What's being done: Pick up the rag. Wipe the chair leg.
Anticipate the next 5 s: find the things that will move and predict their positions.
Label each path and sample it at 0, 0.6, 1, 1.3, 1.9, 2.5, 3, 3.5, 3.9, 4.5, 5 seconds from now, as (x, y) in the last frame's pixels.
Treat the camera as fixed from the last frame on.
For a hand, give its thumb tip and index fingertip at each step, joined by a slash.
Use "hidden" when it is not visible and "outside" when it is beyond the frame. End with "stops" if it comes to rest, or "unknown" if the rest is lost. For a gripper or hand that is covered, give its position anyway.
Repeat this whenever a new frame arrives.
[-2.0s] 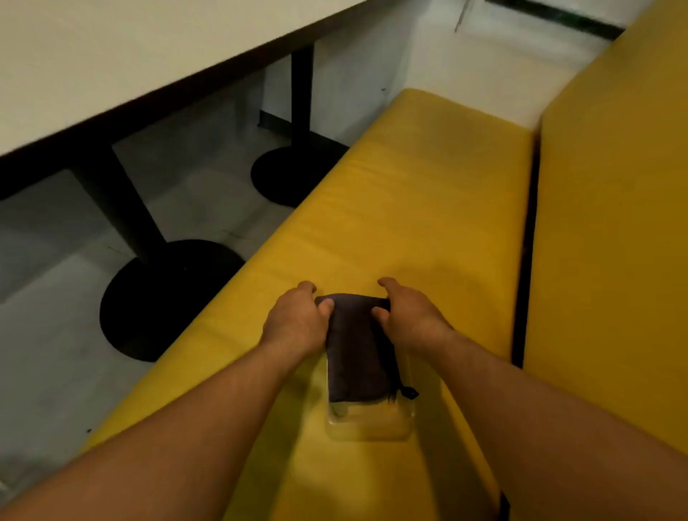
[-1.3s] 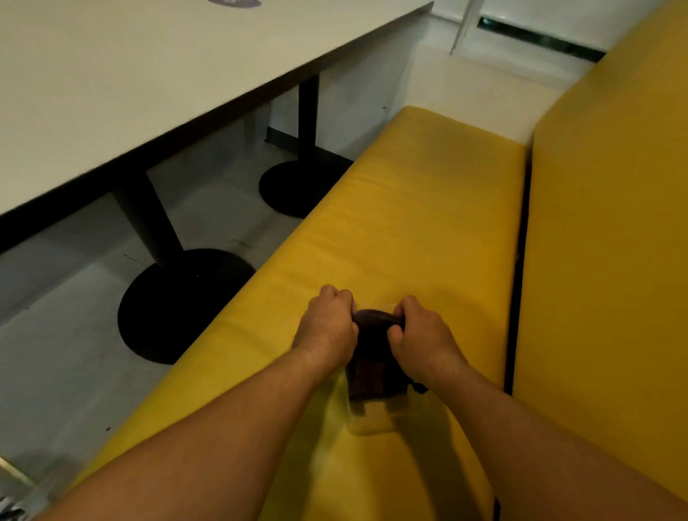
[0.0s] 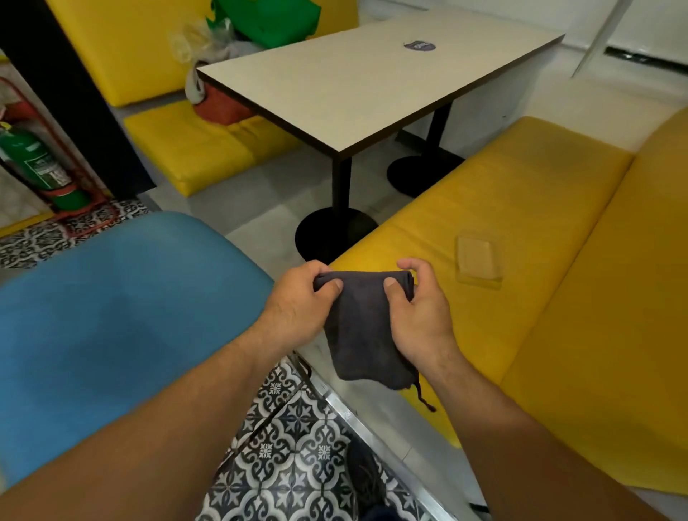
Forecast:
dark gray rag: (363, 328) (331, 392) (322, 389) (327, 388) (324, 380) (294, 352) (324, 331) (279, 362) (270, 352) (279, 353) (278, 357)
left hand: (338, 278)/(338, 285) (298, 366)/(308, 374) (297, 361)/(302, 361) (314, 362)/(320, 363) (277, 357)/(286, 364) (246, 353)/(252, 348) (237, 350)/(247, 351) (237, 349)/(248, 347) (234, 362)/(244, 356) (242, 361)/(249, 358) (249, 359)/(259, 356)
right hand: (388, 276)/(391, 266) (352, 357)/(343, 349) (341, 361)/(325, 369) (329, 366)/(322, 361) (321, 352)/(316, 357) (291, 324)/(288, 338) (318, 304)/(317, 311) (285, 339)/(278, 354) (259, 335)/(264, 315) (279, 349)/(272, 326) (272, 346)/(279, 330)

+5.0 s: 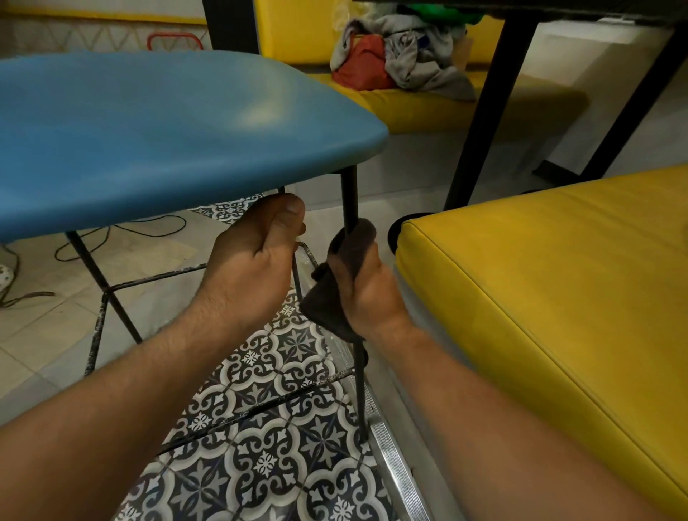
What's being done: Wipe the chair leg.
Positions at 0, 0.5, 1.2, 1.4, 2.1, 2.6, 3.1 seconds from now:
dark gray rag: (334, 284) (330, 255) (332, 249) (339, 283) hidden hidden hidden
left hand: (291, 190)/(311, 206) (315, 174)/(324, 184) (368, 143)/(332, 108) (368, 151)/(343, 99) unknown
right hand: (333, 255)/(350, 245) (331, 226)/(347, 215) (334, 211)/(346, 207) (334, 267)/(353, 239) unknown

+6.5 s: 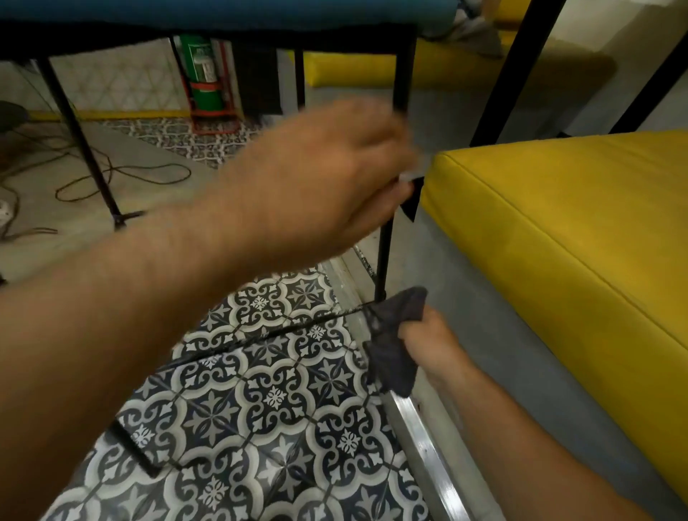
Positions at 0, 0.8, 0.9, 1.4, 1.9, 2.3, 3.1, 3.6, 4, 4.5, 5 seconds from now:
dark gray rag: hidden (357, 370) (361, 368) (391, 397) (382, 349) (350, 309) (341, 312) (315, 316) (316, 319) (315, 315) (315, 321)

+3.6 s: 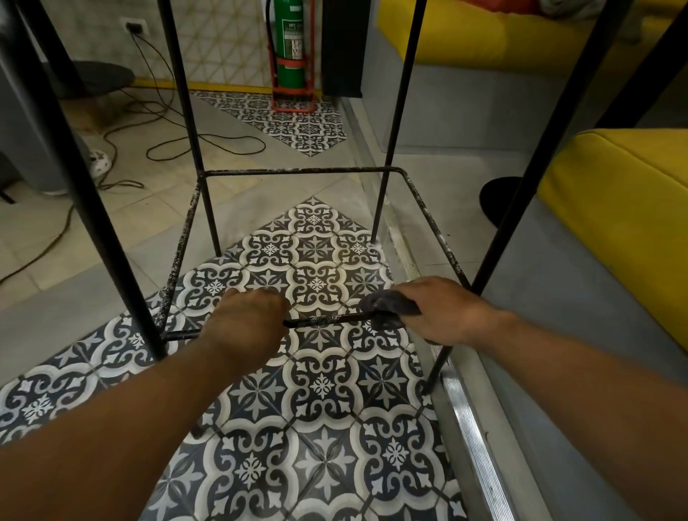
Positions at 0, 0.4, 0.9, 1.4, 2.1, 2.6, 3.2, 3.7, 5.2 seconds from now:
dark gray rag: (393, 307) (394, 311) (392, 307) (392, 313) (370, 311) (373, 310) (307, 322) (291, 320) (213, 332)
left hand: (289, 316)/(288, 315) (292, 318)/(291, 314) (291, 319)/(290, 314) (294, 317)/(289, 316) (291, 321)/(282, 314) (292, 318)/(285, 309) (233, 333)/(225, 332) (111, 316)/(139, 304) (109, 315)/(138, 309)
right hand: (389, 309)/(382, 301) (381, 305)/(384, 305) (380, 283)/(404, 316) (373, 301)/(384, 319) (336, 297)/(348, 326) (335, 300)/(348, 323) (278, 333)/(285, 310) (258, 327)/(283, 299) (181, 344)/(196, 315)

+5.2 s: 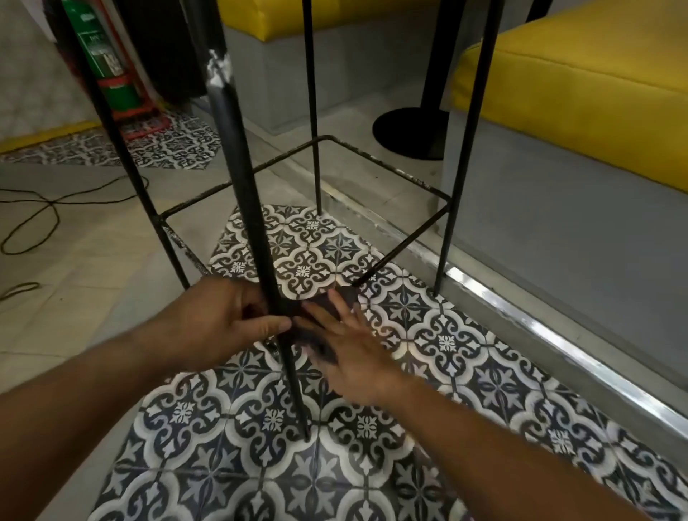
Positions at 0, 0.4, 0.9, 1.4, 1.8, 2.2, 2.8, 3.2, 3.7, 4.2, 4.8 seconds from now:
dark gray rag: (323, 317) (314, 326) (309, 341) (309, 451) (323, 326) outside (147, 80) (191, 185) (198, 144) (235, 262) (224, 236)
left hand: (289, 324)/(281, 322) (291, 323)/(274, 331) (292, 323)/(276, 326) (290, 324)/(270, 330) (194, 250)/(202, 234) (88, 183)/(112, 189) outside/(41, 143) outside unknown
right hand: (307, 339)/(294, 316) (299, 352)/(277, 316) (293, 371)/(290, 316) (317, 386)/(302, 417) (339, 205)/(344, 268) outside outside (189, 197)/(227, 113) (179, 68)/(208, 65) (229, 212)/(245, 208) (218, 167)/(231, 171)

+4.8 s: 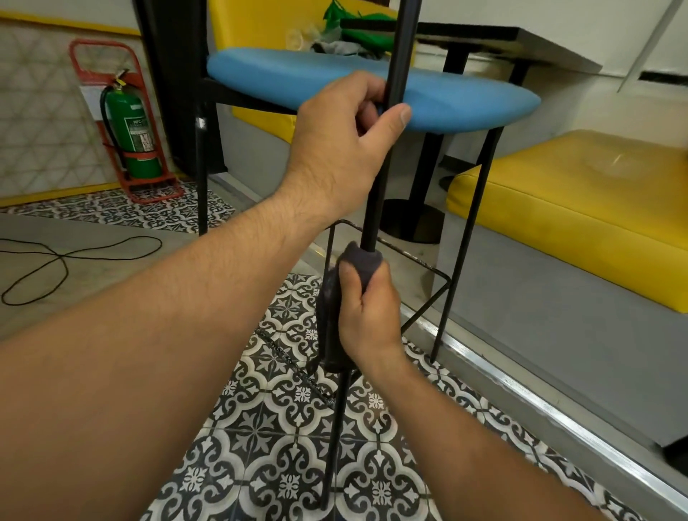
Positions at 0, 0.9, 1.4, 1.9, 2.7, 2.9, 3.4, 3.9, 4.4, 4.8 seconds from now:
dark gray rag: (341, 301) (351, 247) (347, 250) (348, 373) (350, 467) (337, 499) (275, 504) (289, 347) (301, 378) (312, 391)
left hand: (404, 103)/(394, 104) (400, 106)/(395, 106) (316, 232)/(329, 226) (297, 297)/(304, 289) (333, 435)/(359, 440) (335, 468)/(345, 472) (240, 452)/(272, 444) (301, 354)/(298, 352) (318, 384)/(328, 374) (326, 409)/(334, 418)
right hand: (347, 256)/(348, 258) (372, 199)/(357, 200) (372, 199)/(354, 208) (354, 349)/(342, 342) (359, 400)/(343, 399) (360, 427)/(346, 433) (339, 424)/(333, 415) (339, 274)/(338, 309) (343, 274)/(346, 316) (343, 274)/(345, 314)

